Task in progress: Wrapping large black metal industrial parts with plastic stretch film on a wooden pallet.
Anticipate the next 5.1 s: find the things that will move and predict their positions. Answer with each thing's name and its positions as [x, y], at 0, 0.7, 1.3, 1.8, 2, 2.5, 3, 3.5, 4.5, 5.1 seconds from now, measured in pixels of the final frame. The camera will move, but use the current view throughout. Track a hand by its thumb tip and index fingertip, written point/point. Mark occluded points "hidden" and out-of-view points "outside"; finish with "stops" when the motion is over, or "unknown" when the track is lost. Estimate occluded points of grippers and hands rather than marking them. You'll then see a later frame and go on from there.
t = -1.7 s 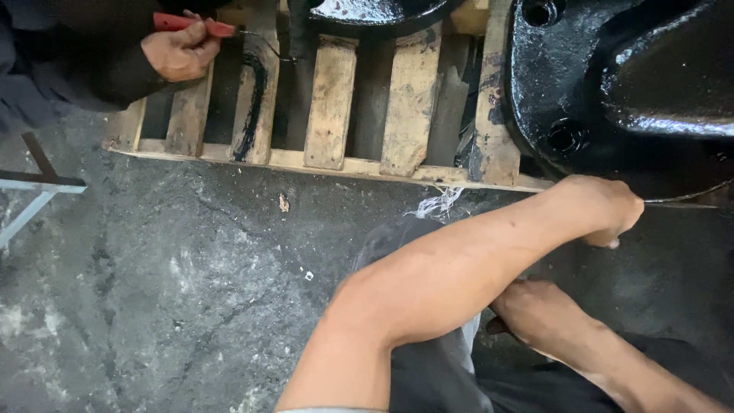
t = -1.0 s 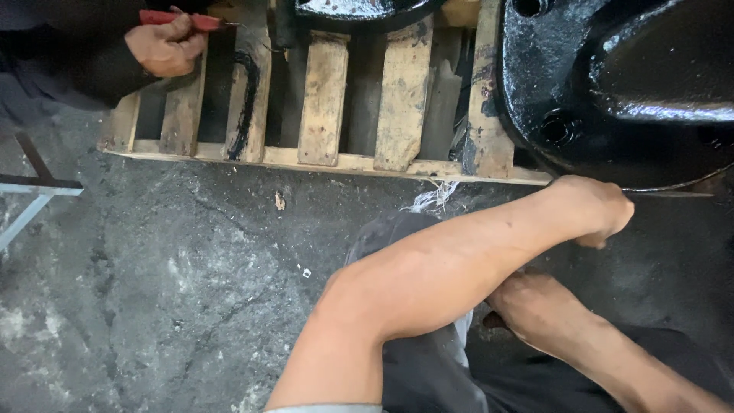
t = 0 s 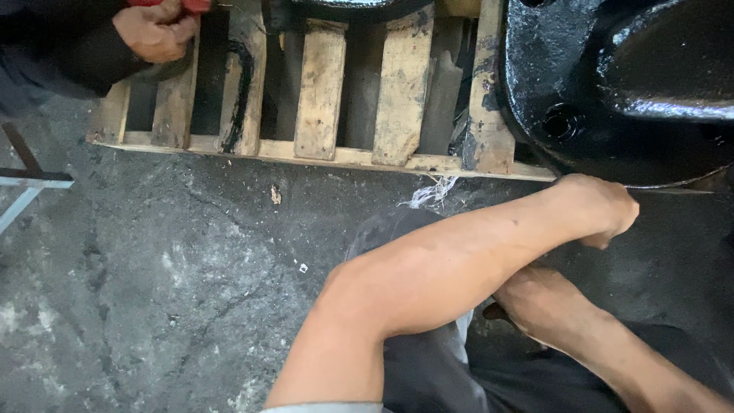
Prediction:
left hand: [593, 239]/[604, 233] [590, 241]/[600, 233] [592, 243]/[602, 233] [590, 245]/[599, 234] [589, 245]/[599, 235] [589, 244]/[597, 233] [585, 243]/[592, 230] [616, 248]/[627, 235] [630, 244]/[646, 236] [648, 240]/[673, 236]
right hand: [496, 298]/[482, 277] [494, 302]/[485, 277] [498, 293]/[487, 279] [501, 293]/[490, 277] [493, 299]/[486, 278] [496, 298]/[490, 278] [496, 290]/[484, 272] [523, 320]/[505, 297] [548, 292]/[535, 271] [593, 292]/[579, 275]

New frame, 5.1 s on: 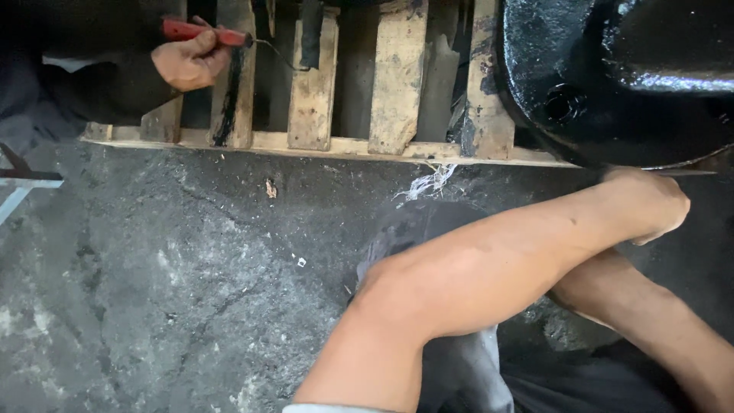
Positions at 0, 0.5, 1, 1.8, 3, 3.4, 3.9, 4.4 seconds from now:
left hand: [637, 224]/[661, 219] [648, 226]/[652, 226] [644, 231]/[643, 233] [624, 240]/[639, 237] [616, 237]/[628, 237] stops
right hand: [584, 278]/[571, 262] [539, 271]/[527, 253] [534, 266]/[522, 248] [518, 276]/[514, 246] [526, 270]/[518, 245] [520, 275]/[514, 246] [519, 275]/[513, 248] [514, 280]/[507, 243]

